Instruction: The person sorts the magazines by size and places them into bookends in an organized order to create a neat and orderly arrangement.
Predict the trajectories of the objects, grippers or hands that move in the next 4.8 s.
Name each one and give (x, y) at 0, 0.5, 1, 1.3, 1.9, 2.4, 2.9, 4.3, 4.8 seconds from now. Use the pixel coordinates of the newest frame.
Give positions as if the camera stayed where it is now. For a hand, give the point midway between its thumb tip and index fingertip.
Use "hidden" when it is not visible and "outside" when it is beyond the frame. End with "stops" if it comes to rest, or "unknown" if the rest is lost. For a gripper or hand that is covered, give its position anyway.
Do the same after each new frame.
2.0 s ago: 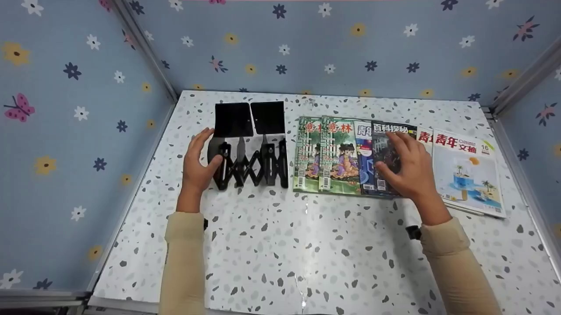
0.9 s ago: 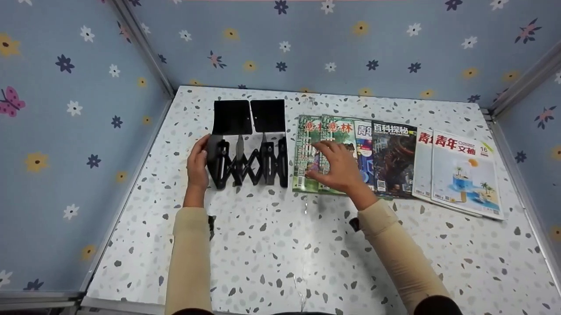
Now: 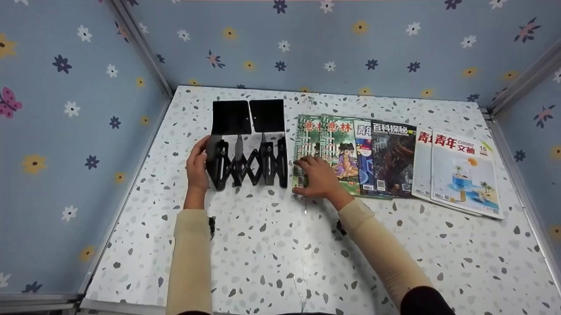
green illustrated magazine: (308, 151) (308, 152) (308, 152) (308, 151) (309, 150) (310, 148) (311, 144) (320, 137) (318, 142)
right hand: (288, 172) (289, 174) (288, 175) (287, 174) (288, 176) (287, 170) (291, 160) (301, 144) (307, 136)

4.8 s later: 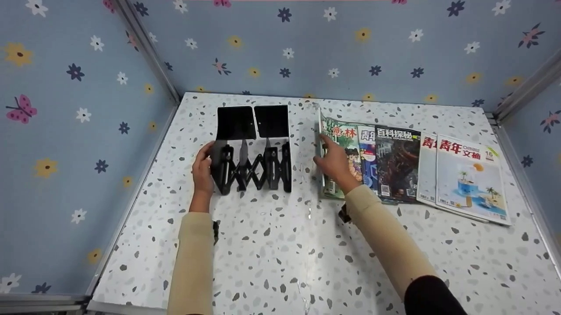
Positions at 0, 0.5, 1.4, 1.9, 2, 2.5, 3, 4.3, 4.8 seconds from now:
green illustrated magazine: (322, 147) (329, 144) (333, 138) (329, 129) (328, 127) (321, 113) (313, 105) (252, 82) (238, 95)
right hand: (311, 141) (318, 138) (326, 135) (324, 131) (323, 130) (320, 123) (314, 119) (257, 113) (235, 119)

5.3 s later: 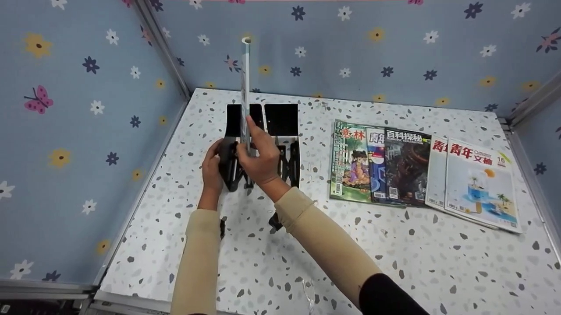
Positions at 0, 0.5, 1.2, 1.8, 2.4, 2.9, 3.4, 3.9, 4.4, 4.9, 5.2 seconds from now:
green illustrated magazine: (245, 107) (245, 115) (248, 122) (252, 126) (253, 128) (254, 130) (250, 131) (247, 131) (258, 129) (249, 134) (247, 132)
right hand: (240, 125) (241, 135) (244, 147) (248, 154) (248, 154) (253, 145) (249, 144) (251, 143) (252, 141) (249, 149) (249, 153)

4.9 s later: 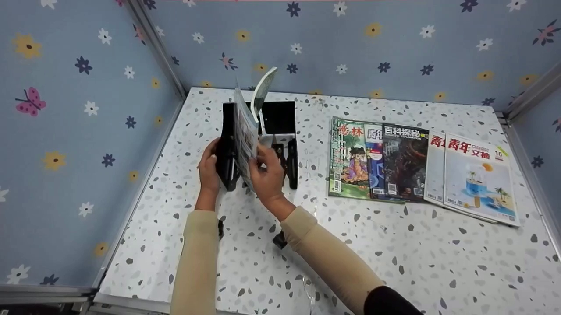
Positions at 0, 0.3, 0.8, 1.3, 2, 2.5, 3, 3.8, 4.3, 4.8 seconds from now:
green illustrated magazine: (246, 133) (244, 131) (254, 131) (255, 132) (258, 135) stops
right hand: (246, 148) (246, 151) (248, 152) (250, 154) (252, 155) (253, 157) (257, 161) (297, 149) (314, 153) (317, 170)

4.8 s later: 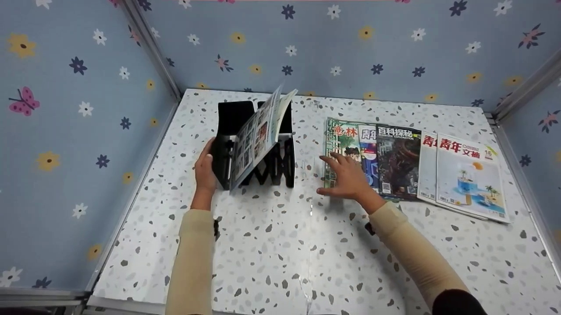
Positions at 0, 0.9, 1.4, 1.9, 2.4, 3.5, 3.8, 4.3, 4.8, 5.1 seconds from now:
green illustrated magazine: (345, 156) (344, 156) (346, 155) (345, 154) (346, 151) (348, 149) (349, 148) (356, 143) (357, 138) (357, 132)
right hand: (313, 169) (317, 174) (321, 170) (322, 169) (322, 164) (329, 147) (332, 145) (343, 140) (349, 136) (350, 133)

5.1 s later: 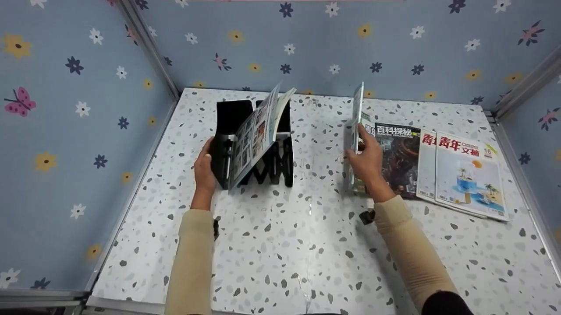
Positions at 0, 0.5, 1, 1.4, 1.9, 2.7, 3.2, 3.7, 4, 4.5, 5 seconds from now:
green illustrated magazine: (356, 131) (355, 111) (345, 102) (339, 95) (323, 83) (276, 85) (265, 88) (251, 91) (246, 99) (245, 101) (237, 107)
right hand: (349, 132) (352, 122) (346, 120) (341, 118) (327, 117) (283, 111) (270, 106) (254, 113) (247, 120) (245, 125) (238, 131)

